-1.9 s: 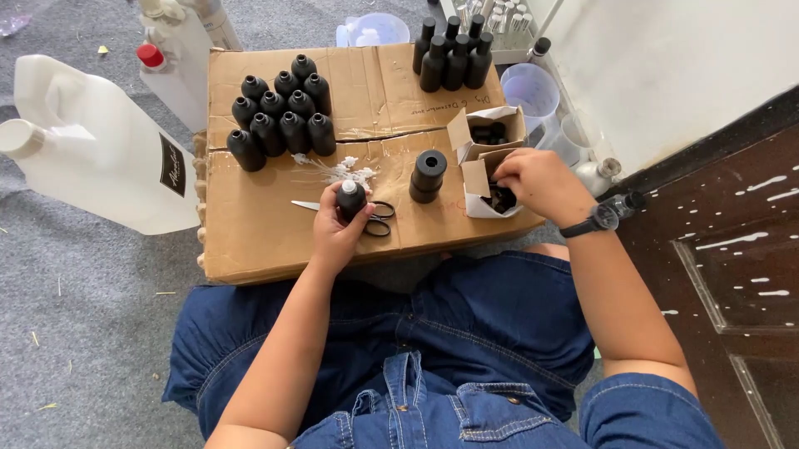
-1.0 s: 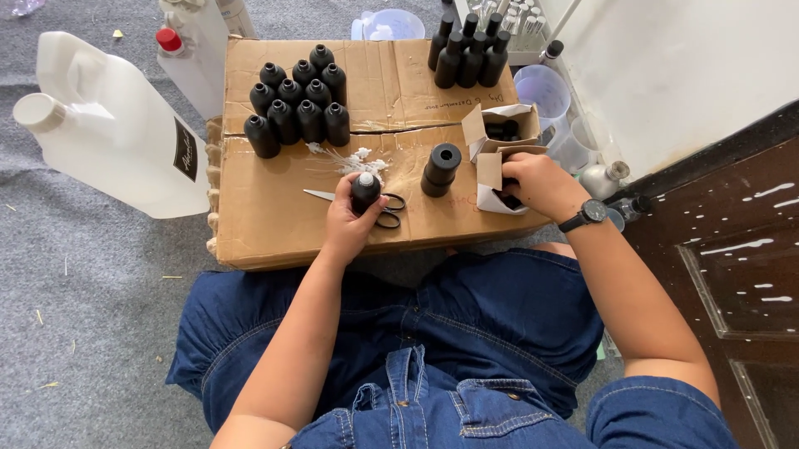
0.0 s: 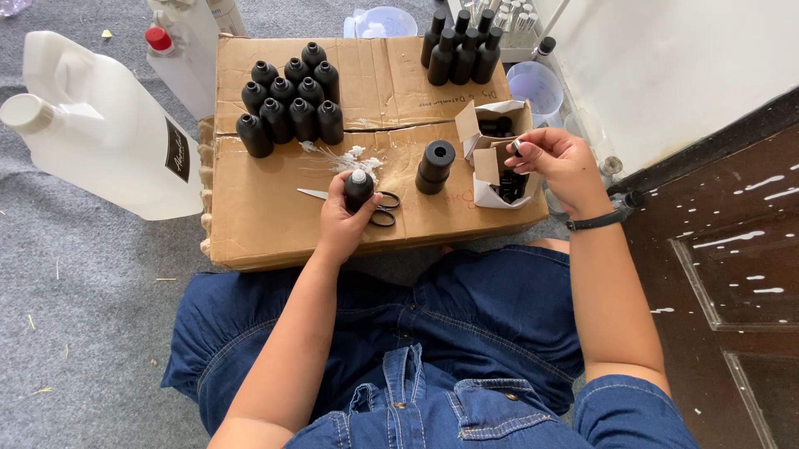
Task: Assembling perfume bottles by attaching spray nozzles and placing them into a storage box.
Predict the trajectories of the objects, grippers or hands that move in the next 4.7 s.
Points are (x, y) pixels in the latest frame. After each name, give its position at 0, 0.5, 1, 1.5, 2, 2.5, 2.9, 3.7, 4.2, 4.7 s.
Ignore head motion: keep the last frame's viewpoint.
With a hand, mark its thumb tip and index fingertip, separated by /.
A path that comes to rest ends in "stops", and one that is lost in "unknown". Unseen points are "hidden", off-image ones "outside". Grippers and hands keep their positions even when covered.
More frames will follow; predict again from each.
black perfume bottle with white pump: (358, 191) (338, 189) (320, 192) (319, 191) (329, 187) (351, 176) (364, 182) (380, 199) (369, 203) (373, 204)
small black bottle collar: (513, 148) (380, 176) (360, 169) (366, 160) (358, 133) (386, 137) (401, 138) (399, 160) (394, 172) (390, 168)
left hand: (385, 197)/(364, 176) (363, 187)/(341, 174) (343, 185)/(317, 175) (341, 184)/(315, 174) (349, 187)/(325, 175) (358, 175)/(355, 162) (368, 170)/(373, 174) (381, 179)/(388, 195) stops
right hand: (523, 143)/(520, 139) (386, 183)/(383, 169) (355, 179)/(364, 171) (363, 164)/(364, 161) (366, 131)/(357, 119) (393, 142)/(386, 120) (414, 136)/(414, 134) (410, 152)/(402, 142) (399, 170)/(394, 157) (395, 167)/(391, 154)

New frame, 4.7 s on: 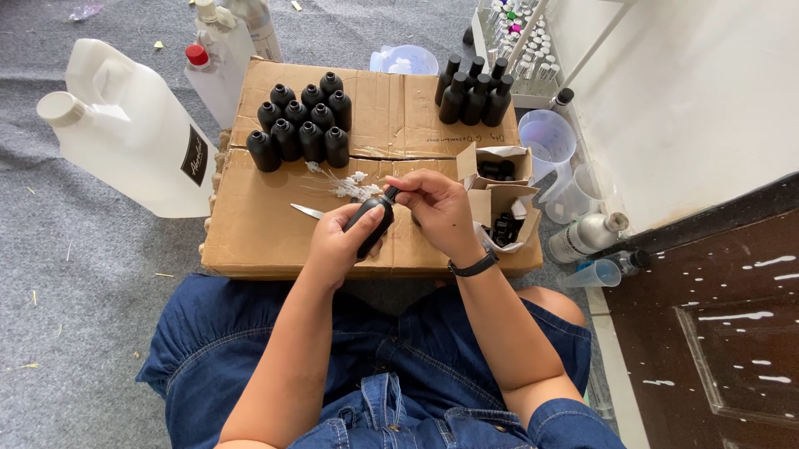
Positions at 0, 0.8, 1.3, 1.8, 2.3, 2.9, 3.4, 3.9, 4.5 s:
black perfume bottle with white pump: (370, 226) (370, 217) (363, 217) (364, 224) (352, 215) (339, 209) (353, 219) (386, 236) (401, 240)
small black bottle collar: (391, 195) (382, 183) (376, 183) (397, 200) (377, 191) (361, 178) (380, 194) hidden hidden
black cylindrical pressing tool: (423, 203) (423, 203) (423, 203) (423, 203) (423, 203) (422, 201) (430, 178) (453, 199) (469, 200)
left hand: (379, 206)/(381, 222) (367, 191)/(373, 216) (361, 189)/(364, 219) (368, 217)/(368, 211) (344, 201)/(348, 204) (315, 185)/(340, 207) (342, 194)/(354, 211) (395, 228)/(394, 222) (414, 232)/(413, 231)
right hand: (396, 194)/(393, 182) (359, 248)/(376, 167) (361, 254)/(372, 167) (402, 201)/(393, 191) (402, 201)/(405, 164) (421, 203)/(416, 173) (462, 170)/(470, 140) (469, 176)/(471, 146) (483, 171)/(471, 168)

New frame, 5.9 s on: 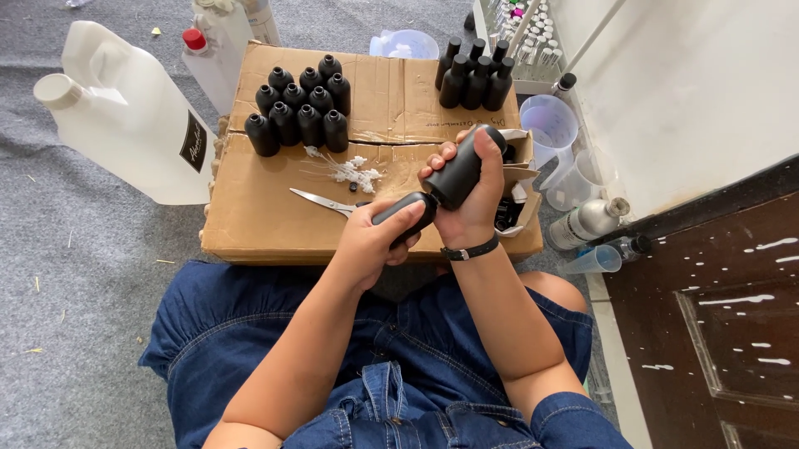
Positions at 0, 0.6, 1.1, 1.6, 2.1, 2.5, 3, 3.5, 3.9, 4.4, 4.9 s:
black perfume bottle with white pump: (404, 218) (406, 217) (408, 213) (407, 215) (409, 215) (410, 202) (415, 217) (415, 220) (421, 224) (419, 222) (406, 205)
black cylindrical pressing tool: (464, 167) (468, 162) (478, 168) (480, 171) (473, 165) (476, 155) (479, 156) (484, 168) (474, 161) (470, 161) (471, 154)
left hand: (417, 202)/(420, 210) (419, 205)/(420, 213) (421, 203)/(422, 207) (417, 200)/(423, 203) (418, 201)/(421, 209) (438, 222)/(402, 194) (395, 187)/(425, 214) (422, 202)/(424, 220) (427, 206)/(431, 221) (430, 208)/(429, 222) (418, 203)/(407, 198)
right hand: (485, 133)/(466, 140) (477, 130)/(467, 133) (499, 137)/(486, 137) (502, 143)/(490, 141) (495, 133)/(481, 136) (509, 120)/(484, 127) (499, 130)/(482, 123) (501, 138)/(495, 130) (483, 128)/(474, 128) (474, 127)/(471, 134) (499, 119)/(482, 123)

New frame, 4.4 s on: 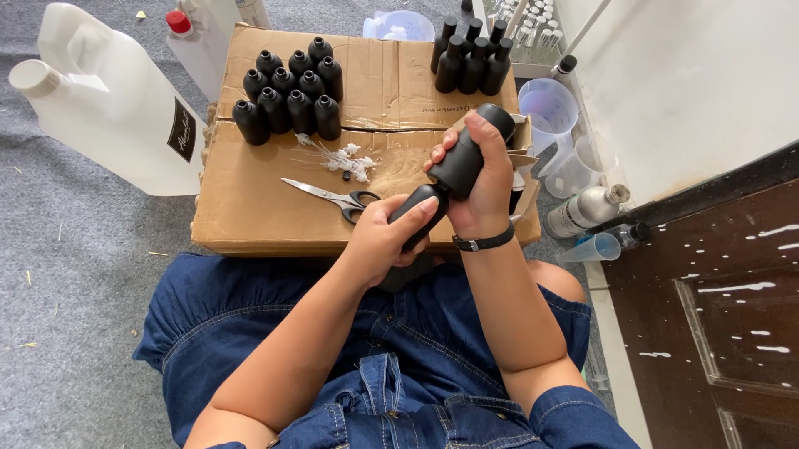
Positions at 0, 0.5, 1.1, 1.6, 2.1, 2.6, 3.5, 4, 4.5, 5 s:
black perfume bottle with white pump: (418, 215) (404, 197) (417, 209) (400, 213) (403, 213) (402, 215) (392, 205) (403, 210) stops
black cylindrical pressing tool: (471, 151) (472, 144) (477, 141) (463, 156) (456, 159) (453, 161) (455, 143) (462, 154) (458, 152) (449, 144)
left hand: (430, 199)/(428, 214) (418, 194)/(406, 190) (422, 198)/(424, 198) (408, 192)/(408, 209) (407, 191)/(412, 201) (415, 201)/(414, 213) (396, 198)/(391, 195) (402, 191)/(411, 204) stops
right hand: (475, 116)/(472, 123) (500, 108)/(483, 112) (475, 123)/(468, 111) (456, 131)/(467, 131) (451, 133)/(455, 137) (453, 129)/(448, 138) (452, 140)/(451, 107) (460, 134)/(462, 127) (461, 131)/(458, 128) (486, 122)/(445, 117)

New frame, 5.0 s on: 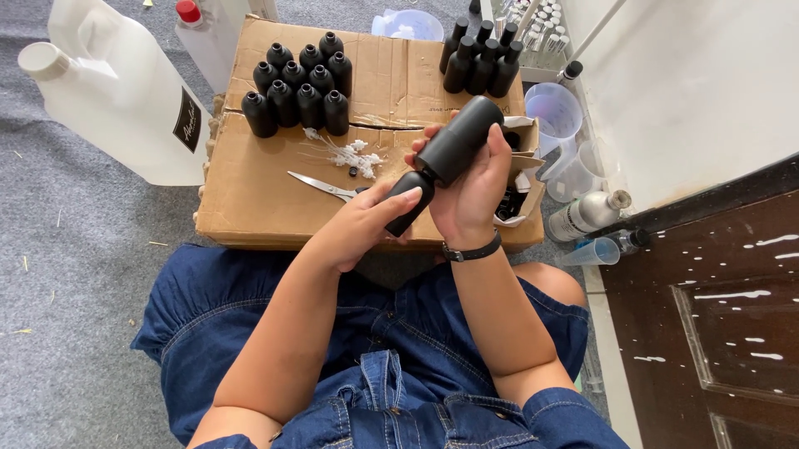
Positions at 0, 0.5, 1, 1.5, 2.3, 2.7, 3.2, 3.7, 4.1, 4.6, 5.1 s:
black perfume bottle with white pump: (407, 202) (404, 196) (413, 211) (409, 212) (409, 195) (417, 216) (407, 192) (402, 164) (400, 158) (386, 148) (380, 150)
black cylindrical pressing tool: (459, 141) (465, 135) (475, 158) (466, 156) (463, 130) (485, 154) (470, 125) (466, 95) (466, 89) (447, 93) (447, 77)
left hand: (416, 190)/(418, 195) (390, 172)/(401, 188) (419, 198)/(417, 215) (412, 199)/(414, 215) (406, 181)/(409, 188) (426, 207)/(425, 220) (412, 165)/(412, 196) (407, 134)/(412, 165) (405, 126)/(408, 157) (398, 169)/(387, 140) (366, 118)/(384, 138)
right hand: (498, 119)/(457, 113) (493, 122)/(476, 117) (486, 136)/(469, 136) (475, 133)/(459, 139) (489, 118)/(465, 105) (493, 137)/(490, 108) (466, 98)/(474, 90) (470, 60)/(471, 64) (466, 54)/(471, 59) (482, 66)/(457, 58) (439, 74)/(447, 57)

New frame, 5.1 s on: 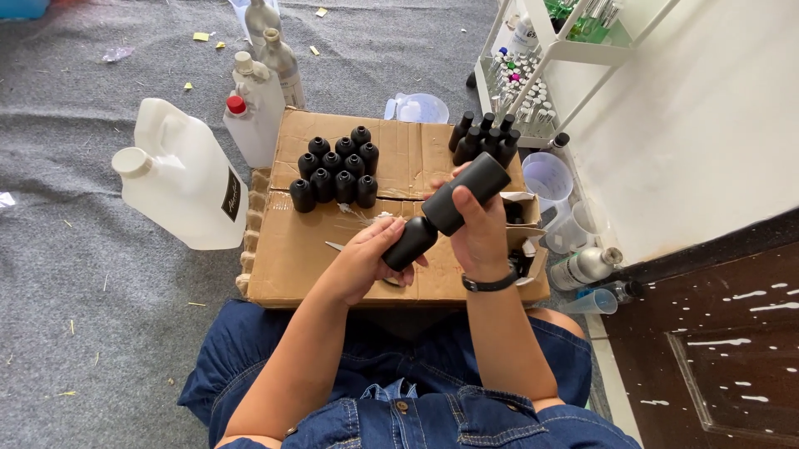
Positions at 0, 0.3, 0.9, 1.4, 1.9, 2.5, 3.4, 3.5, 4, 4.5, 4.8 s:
black perfume bottle with white pump: (409, 243) (409, 245) (403, 250) (369, 256) (349, 307) (320, 348) (335, 246) (335, 239) (347, 224) (349, 219) (357, 221)
small black bottle collar: hidden hidden (423, 226) (374, 227) (346, 274) (315, 312) (339, 213) (343, 206) (363, 192) (368, 187) (377, 188)
black cylindrical pressing tool: (466, 193) (458, 187) (451, 197) (438, 235) (421, 242) stops
small black spray nozzle head: hidden hidden hidden hidden hidden hidden (376, 205) (375, 200) (380, 177) (383, 176) (387, 178)
left hand: (399, 220)/(412, 233) (414, 229)/(415, 247) (412, 242)/(409, 253) (379, 255)/(374, 244) (348, 303)/(349, 284) (319, 343)/(326, 320) (327, 229)/(338, 222) (330, 222)/(340, 214) (343, 204)/(358, 196) (341, 192)/(361, 190) (347, 193)/(369, 194)
right hand: (459, 191)/(462, 172) (460, 170)/(454, 163) (471, 170)/(447, 180) (424, 239)/(446, 213) (384, 257)/(379, 254) (385, 248)/(377, 243) (380, 210)/(378, 196) (382, 202)/(379, 189) (389, 185)/(387, 168) (392, 180)/(389, 166) (396, 182)/(393, 166)

